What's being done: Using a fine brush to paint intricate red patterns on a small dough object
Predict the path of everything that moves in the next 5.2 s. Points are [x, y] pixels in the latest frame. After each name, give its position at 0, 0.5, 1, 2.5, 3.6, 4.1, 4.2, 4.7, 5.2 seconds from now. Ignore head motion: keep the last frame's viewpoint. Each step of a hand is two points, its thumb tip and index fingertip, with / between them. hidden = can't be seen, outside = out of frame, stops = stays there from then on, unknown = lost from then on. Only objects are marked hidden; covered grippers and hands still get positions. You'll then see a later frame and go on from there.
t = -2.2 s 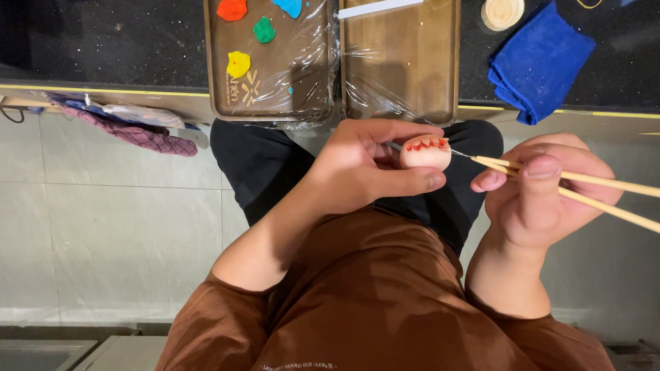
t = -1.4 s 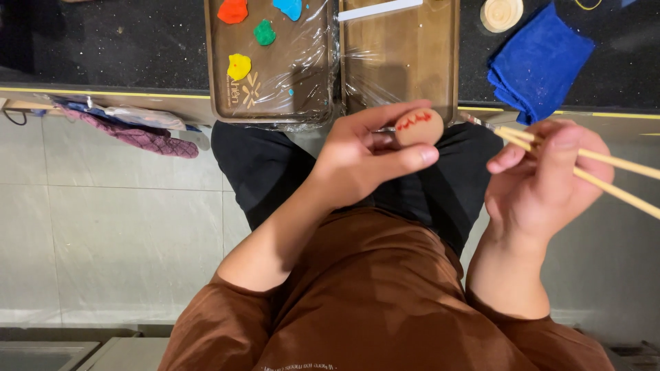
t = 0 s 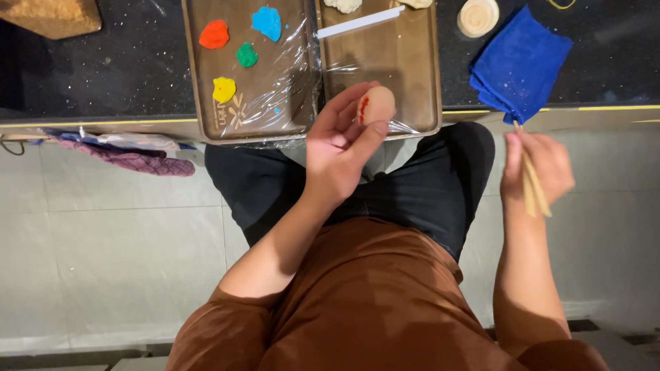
small dough ball with red pattern: [376, 106] [389, 128] [397, 136] [397, 142] [397, 144] [396, 144] [396, 145] [387, 138] [398, 140]
pair of fine wooden-handled brushes: [531, 173] [535, 203] [528, 200] [528, 203] [529, 205] [524, 203] [524, 203] [555, 200] [537, 200]
left hand: [383, 125]/[369, 91] [399, 146]/[381, 109] [403, 151]/[389, 119] [402, 156]/[389, 124] [399, 157]/[386, 128] [398, 158]/[388, 128] [400, 159]/[388, 127] [399, 156]/[380, 120] [410, 161]/[392, 120]
right hand: [515, 131]/[516, 133] [527, 184]/[507, 168] [518, 181]/[497, 166] [511, 182]/[495, 170] [509, 183]/[497, 172] [503, 180]/[490, 169] [502, 179]/[489, 171] [536, 172]/[524, 166] [455, 167]/[459, 185]

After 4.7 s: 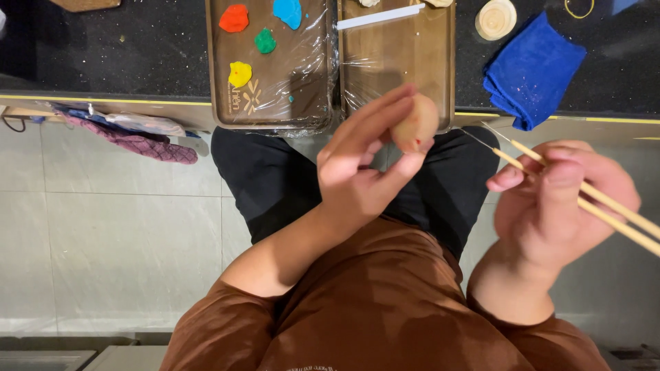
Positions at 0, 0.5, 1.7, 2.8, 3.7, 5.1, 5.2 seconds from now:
small dough ball with red pattern: [415, 123] [424, 127] [394, 109] [413, 126] [407, 120] [422, 135] [422, 135]
pair of fine wooden-handled brushes: [580, 194] [563, 192] [512, 110] [573, 182] [576, 151] [577, 188] [578, 188]
left hand: [425, 142]/[410, 104] [434, 148]/[421, 106] [410, 129]/[388, 92] [421, 142]/[403, 111] [424, 141]/[402, 106] [429, 145]/[411, 126] [425, 145]/[411, 126]
right hand: [563, 165]/[548, 160] [480, 156]/[482, 175] [455, 92]/[453, 106] [551, 157]/[532, 153] [490, 118]/[498, 164] [555, 164]/[540, 148] [553, 165]/[534, 154]

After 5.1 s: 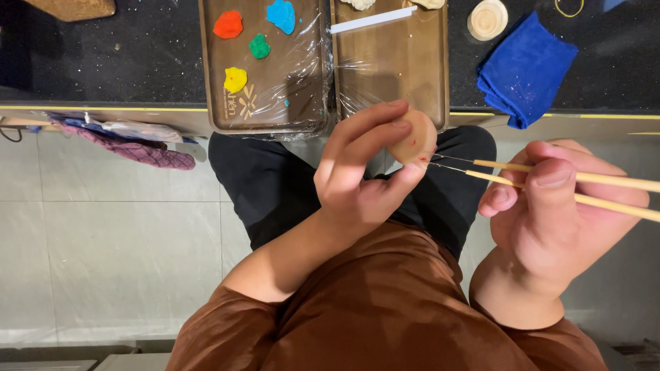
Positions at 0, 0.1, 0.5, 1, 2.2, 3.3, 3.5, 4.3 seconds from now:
small dough ball with red pattern: [414, 137] [414, 137] [414, 137] [415, 138] [418, 144] [427, 149] stops
left hand: [421, 147]/[402, 129] [418, 147]/[403, 129] [419, 147]/[403, 129] [424, 149]/[407, 131] [421, 154]/[408, 136] [439, 162]/[414, 135] [439, 163]/[415, 136] [448, 167]/[418, 138]
right hand: [545, 163]/[530, 148] [543, 164]/[525, 153] [536, 158]/[512, 163] [532, 152]/[509, 173] [522, 150]/[482, 181] [533, 146]/[493, 175] [539, 149]/[491, 193] [533, 168]/[493, 189]

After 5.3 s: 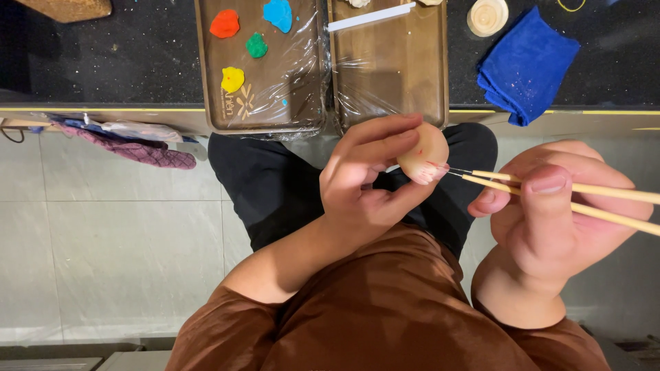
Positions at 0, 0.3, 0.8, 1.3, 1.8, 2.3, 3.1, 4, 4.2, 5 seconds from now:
small dough ball with red pattern: [424, 154] [424, 154] [432, 153] [434, 177] [438, 195] [434, 190] [399, 105] [385, 100] [378, 98] [434, 152]
pair of fine wooden-handled brushes: [568, 196] [568, 196] [592, 191] [595, 186] [595, 199] [581, 195] [569, 127] [569, 141] [575, 164] [459, 117]
left hand: [443, 166]/[410, 138] [444, 165]/[411, 138] [440, 190]/[431, 125] [435, 204]/[446, 156] [433, 220]/[454, 172] [432, 212]/[450, 169] [409, 120]/[397, 86] [398, 110]/[384, 83] [390, 109]/[378, 84] [446, 183]/[441, 130]
right hand: [537, 158]/[500, 197] [537, 158]/[515, 194] [576, 157]/[528, 195] [583, 158]/[540, 189] [589, 177]/[553, 183] [560, 175]/[517, 200] [567, 104]/[556, 110] [570, 110]/[559, 114] [574, 132]/[563, 136] [415, 160]/[419, 165]

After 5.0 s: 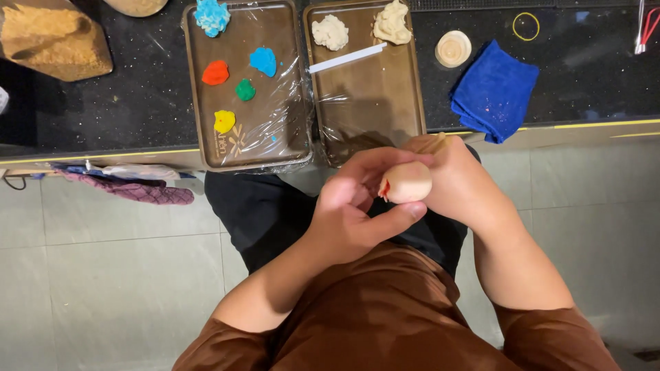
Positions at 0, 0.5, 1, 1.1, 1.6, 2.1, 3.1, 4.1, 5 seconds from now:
small dough ball with red pattern: [406, 182] [410, 199] [376, 196] [383, 195] [364, 183] [325, 141] [411, 174] [414, 179] [414, 181]
pair of fine wooden-handled brushes: [431, 146] [433, 158] [418, 177] [425, 187] [424, 177] [461, 135] [550, 244] [541, 251] [539, 251]
left hand: [420, 210]/[410, 163] [420, 227]/[420, 178] [385, 231]/[386, 174] [386, 230]/[392, 167] [367, 217]/[373, 154] [344, 154]/[324, 124] [422, 190]/[408, 151] [420, 197]/[412, 156] [421, 197]/[414, 159]
right hand: [396, 187]/[400, 192] [385, 200]/[413, 197] [391, 188]/[407, 195] [382, 204]/[368, 199] [379, 182]/[416, 187] [411, 125]/[409, 138] [551, 228]/[532, 205] [529, 233]/[520, 209] [520, 232]/[516, 211]

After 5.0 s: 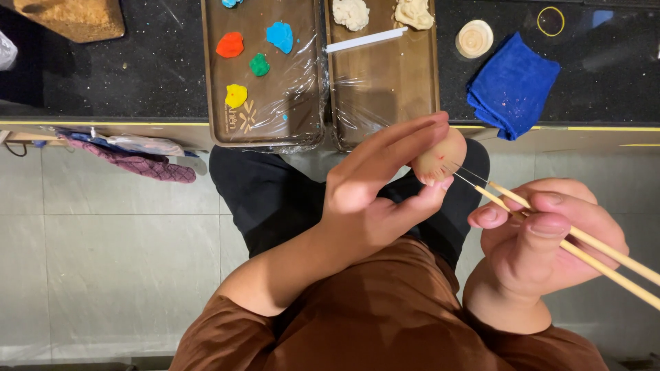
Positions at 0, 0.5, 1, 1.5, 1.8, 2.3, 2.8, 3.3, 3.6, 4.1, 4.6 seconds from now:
small dough ball with red pattern: [439, 156] [439, 157] [438, 158] [439, 160] [440, 160] [439, 161] [439, 161] [405, 134] [425, 147] [407, 136] [362, 119]
pair of fine wooden-handled brushes: [563, 236] [571, 241] [568, 239] [571, 243] [575, 246] [571, 244] [564, 239] [556, 219] [553, 207] [563, 195] [461, 121]
left hand: [443, 174]/[443, 131] [443, 176]/[441, 134] [441, 176]/[440, 134] [443, 179]/[441, 137] [444, 178]/[441, 137] [443, 179]/[441, 137] [444, 180]/[442, 138] [418, 155]/[402, 111] [430, 168]/[429, 125] [423, 154]/[408, 117] [380, 139]/[354, 104]
right hand: [546, 214]/[540, 196] [560, 221]/[548, 204] [556, 220]/[546, 204] [562, 224]/[547, 204] [568, 221]/[553, 205] [560, 219]/[550, 205] [549, 211]/[544, 206] [485, 185]/[484, 188] [471, 178]/[474, 183] [533, 165]/[529, 160] [430, 118]/[425, 130]

